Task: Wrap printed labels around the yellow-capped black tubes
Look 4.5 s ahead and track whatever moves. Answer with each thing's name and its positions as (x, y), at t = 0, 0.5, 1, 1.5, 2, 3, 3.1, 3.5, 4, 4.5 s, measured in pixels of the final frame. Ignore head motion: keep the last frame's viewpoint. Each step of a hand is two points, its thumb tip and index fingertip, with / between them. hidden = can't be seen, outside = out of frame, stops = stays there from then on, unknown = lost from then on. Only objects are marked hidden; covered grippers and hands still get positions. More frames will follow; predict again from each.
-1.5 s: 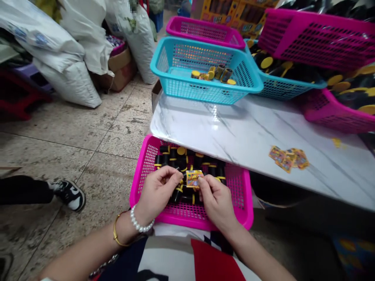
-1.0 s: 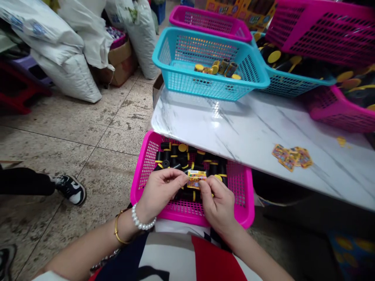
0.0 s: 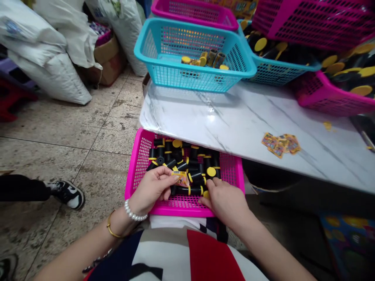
yellow printed label: (182, 179) (183, 174) (189, 169) (186, 172) (188, 174) (186, 183) (188, 183) (191, 177) (195, 187) (196, 187)
yellow-capped black tube: (206, 192) (211, 181) (204, 173) (200, 178) (200, 178) (191, 185) (191, 183) (192, 177) (196, 188) (196, 187)
left hand: (180, 175)/(172, 179) (181, 172)/(178, 176) (187, 166)/(186, 168) (185, 166)/(183, 171) (188, 167)/(186, 171) (193, 193)/(195, 179) (196, 192)/(198, 178) (193, 186)/(197, 174) (192, 180)/(193, 183) (196, 172)/(192, 183)
right hand: (203, 196)/(209, 190) (213, 187)/(212, 181) (207, 178)/(204, 171) (203, 182)/(203, 176) (207, 179)/(206, 175) (201, 192)/(198, 181) (202, 190)/(199, 179) (198, 185)/(200, 176) (202, 187)/(204, 185) (201, 187)/(200, 180)

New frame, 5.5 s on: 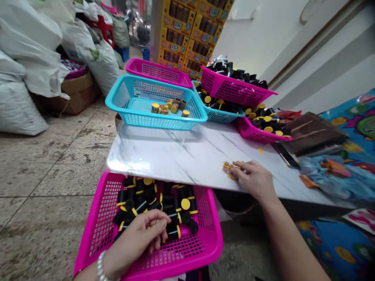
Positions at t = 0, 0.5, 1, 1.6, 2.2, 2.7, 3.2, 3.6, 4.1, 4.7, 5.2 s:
yellow printed label: (229, 168) (182, 203) (164, 213) (164, 213) (158, 215) (144, 219) (146, 209) (148, 213) (149, 216) (144, 219) (151, 219)
yellow-capped black tube: hidden hidden hidden hidden hidden hidden (164, 205) (160, 211) (161, 215) (155, 220) (154, 219)
left hand: (170, 218)/(170, 224) (180, 202)/(179, 200) (161, 213)/(158, 200) (154, 218)/(159, 216) (154, 219)/(153, 218) (143, 214)/(138, 216) (145, 207)/(138, 211) (147, 209)/(143, 211) (147, 209)/(145, 214) (151, 227)/(153, 209) (161, 220)/(160, 210)
right hand: (231, 165)/(230, 164) (192, 201)/(185, 196) (169, 209)/(171, 202) (167, 207)/(166, 217) (157, 220)/(160, 231) (169, 189)/(166, 180) (166, 207)/(163, 197) (161, 214)/(161, 205) (162, 217)/(163, 211) (160, 229)/(158, 214) (162, 227)/(158, 211)

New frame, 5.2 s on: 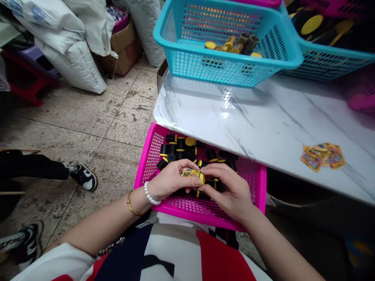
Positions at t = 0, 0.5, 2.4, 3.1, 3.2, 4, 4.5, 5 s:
yellow printed label: hidden hidden (319, 153) (209, 170) (201, 170) (196, 177) (188, 177) (187, 168)
left hand: (204, 180)/(201, 172) (202, 178)/(203, 171) (226, 233)/(227, 227) (212, 171)/(207, 174) (205, 170)/(200, 176) (196, 179)/(195, 176) (185, 172)/(181, 174) (184, 164)/(181, 167)
right hand: (202, 186)/(201, 171) (201, 184)/(203, 174) (315, 158)/(315, 157) (219, 183)/(218, 175) (215, 175)/(216, 166) (200, 185)/(196, 190) (211, 157)/(213, 151) (207, 176)/(201, 155)

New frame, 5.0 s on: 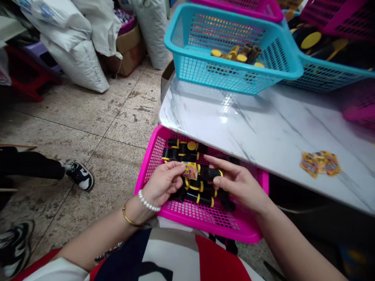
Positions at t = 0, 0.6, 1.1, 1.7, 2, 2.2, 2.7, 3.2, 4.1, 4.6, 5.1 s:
yellow printed label: (190, 170) (196, 173) (196, 175) (196, 181) (195, 178) (199, 177) (201, 185) (205, 191) (204, 187) (283, 69) hidden
yellow-capped black tube: (212, 174) (209, 176) (207, 178) (198, 182) (198, 179) (201, 178) (203, 186) (206, 193) (204, 187) (283, 69) hidden
left hand: (187, 166)/(184, 168) (194, 168)/(191, 171) (191, 170)/(191, 173) (205, 184)/(203, 176) (205, 179)/(205, 173) (205, 179)/(205, 172) (205, 184)/(200, 186) (205, 179)/(205, 186) (205, 171)/(204, 189) (214, 185)/(214, 188) (215, 198)/(211, 200)
right hand: (211, 178)/(204, 157) (206, 179)/(199, 168) (204, 181)/(203, 172) (207, 189)/(205, 166) (206, 185)/(206, 175) (205, 185)/(207, 174) (210, 193)/(210, 185) (211, 196)/(210, 193) (209, 190)/(208, 189) (296, 90)/(308, 64) (317, 162)/(314, 161)

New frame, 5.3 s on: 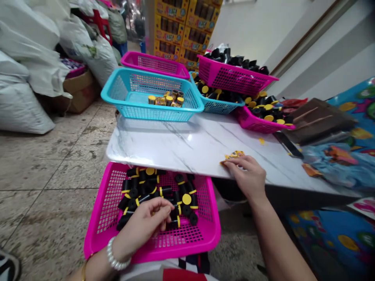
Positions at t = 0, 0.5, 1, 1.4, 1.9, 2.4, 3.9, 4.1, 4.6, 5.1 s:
yellow printed label: (226, 161) (159, 199) (148, 184) (154, 197) (153, 202) (146, 208) (145, 192) (146, 191) (141, 199) (149, 199)
yellow-capped black tube: hidden hidden hidden hidden hidden hidden (157, 189) (157, 189) (153, 198) (153, 199)
yellow printed label: hidden (162, 204) (194, 153) (192, 156) stops
left hand: (173, 203)/(174, 208) (160, 194)/(158, 205) (147, 182)/(148, 193) (151, 192)/(151, 203) (145, 200)/(149, 203) (144, 209)/(143, 213) (143, 190)/(142, 192) (142, 190)/(145, 191) (149, 199)/(152, 191) (152, 193)/(156, 188)
right hand: (224, 161)/(223, 160) (165, 194)/(167, 190) (195, 151)/(197, 153) (162, 188)/(164, 193) (160, 197)/(163, 208) (150, 209)/(150, 216) (154, 195)/(161, 184) (153, 196)/(162, 182) (151, 206)/(155, 192) (162, 201)/(157, 192)

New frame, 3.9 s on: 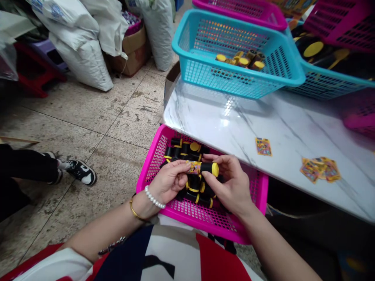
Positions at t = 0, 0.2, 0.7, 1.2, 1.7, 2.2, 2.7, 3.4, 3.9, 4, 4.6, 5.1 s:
yellow printed label: (194, 167) (196, 167) (190, 172) (199, 175) (197, 174) (205, 182) (204, 179) hidden hidden hidden hidden hidden
yellow-capped black tube: (209, 169) (211, 169) (203, 175) (203, 177) (201, 175) (205, 183) (205, 179) hidden hidden hidden hidden hidden
yellow printed label: (263, 146) (263, 146) (263, 146) (263, 146) (263, 146) (263, 146) (263, 146) (266, 145) (214, 171) (210, 175) (208, 177) (203, 175)
left hand: (193, 164)/(190, 165) (194, 164)/(193, 166) (200, 175)/(200, 168) (206, 171)/(206, 166) (206, 175)/(204, 173) (207, 169)/(202, 176) (207, 163)/(205, 175) (196, 186)/(193, 193) (219, 174)/(213, 173) (213, 173)/(208, 175) (196, 172)/(195, 174) (201, 177)/(199, 177)
right hand: (205, 173)/(215, 165) (205, 174)/(218, 164) (200, 183)/(208, 171) (211, 182)/(210, 172) (206, 183)/(207, 175) (210, 182)/(208, 171) (210, 184)/(210, 180) (269, 141)/(269, 137) (225, 178)/(223, 170) (218, 178)/(218, 165) (209, 177)/(203, 183) (203, 180)/(201, 190)

